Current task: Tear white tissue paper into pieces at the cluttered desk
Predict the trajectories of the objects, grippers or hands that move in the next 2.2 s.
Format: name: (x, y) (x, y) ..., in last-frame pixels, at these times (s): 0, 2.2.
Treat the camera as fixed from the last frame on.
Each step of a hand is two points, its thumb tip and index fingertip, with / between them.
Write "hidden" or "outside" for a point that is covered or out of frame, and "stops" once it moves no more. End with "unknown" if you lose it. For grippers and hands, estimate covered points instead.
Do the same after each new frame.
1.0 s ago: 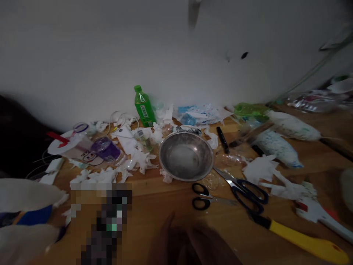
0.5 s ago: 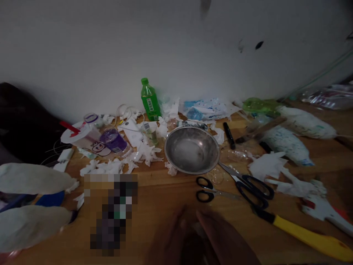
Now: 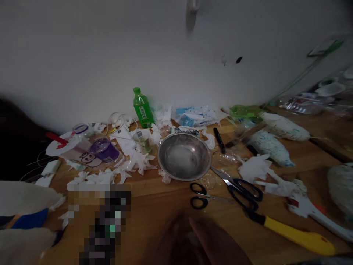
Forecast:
right hand: (202, 242)/(189, 222) (282, 199)/(263, 203)

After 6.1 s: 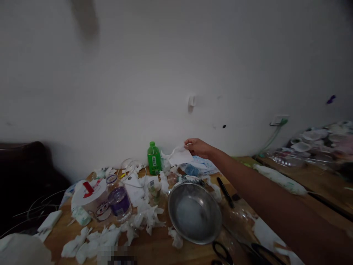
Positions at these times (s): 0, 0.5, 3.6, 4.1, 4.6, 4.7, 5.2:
white tissue sheet: (180, 155) outside hidden hidden outside outside outside
wooden-handled paintbrush: (251, 189) (251, 189) (264, 165) (267, 161) (242, 253) outside outside
right hand: (181, 145)/(181, 146) (182, 234)/(181, 226) (268, 153)/(272, 145) (286, 150)/(281, 139) unknown

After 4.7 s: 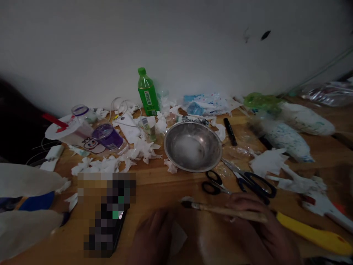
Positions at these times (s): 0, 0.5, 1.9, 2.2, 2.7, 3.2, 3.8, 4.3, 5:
white tissue sheet: (178, 238) (177, 236) (191, 244) (191, 244) (191, 244) (190, 245) (191, 244) (190, 245) (195, 256)
wooden-handled paintbrush: (223, 211) (215, 209) (224, 212) (229, 216) (237, 217) (241, 219) (246, 223) (261, 221) (233, 208)
small translucent scrap: (186, 199) (186, 199) (186, 199) (186, 199) (195, 201) (198, 205) (202, 210) (202, 211) (200, 206)
left hand: (159, 228)/(175, 214) (156, 228)/(174, 209) (170, 231)/(192, 210) (170, 231)/(192, 209) (169, 231)/(193, 210) (172, 230)/(191, 212) (172, 230)/(191, 213) (173, 231)/(191, 215) (179, 238)/(196, 223)
right hand: (240, 217)/(237, 214) (224, 211)/(221, 209) (240, 219)/(237, 213) (243, 223)/(241, 218) (254, 220)/(250, 215) unknown

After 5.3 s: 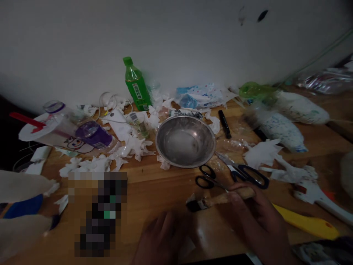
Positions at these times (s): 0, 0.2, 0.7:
right hand: (231, 193)/(230, 190) (229, 189)/(229, 186) (228, 183)/(233, 186)

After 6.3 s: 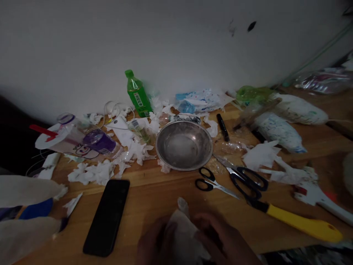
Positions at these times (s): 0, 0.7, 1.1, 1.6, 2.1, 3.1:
white tissue sheet: (185, 237) (184, 227) (182, 231) (182, 233) (190, 240) (182, 232)
right hand: (198, 233)/(193, 223) (199, 219)/(192, 212) (197, 242)/(187, 233) (208, 239)/(196, 230) (201, 228)/(198, 223) (193, 231)/(181, 211)

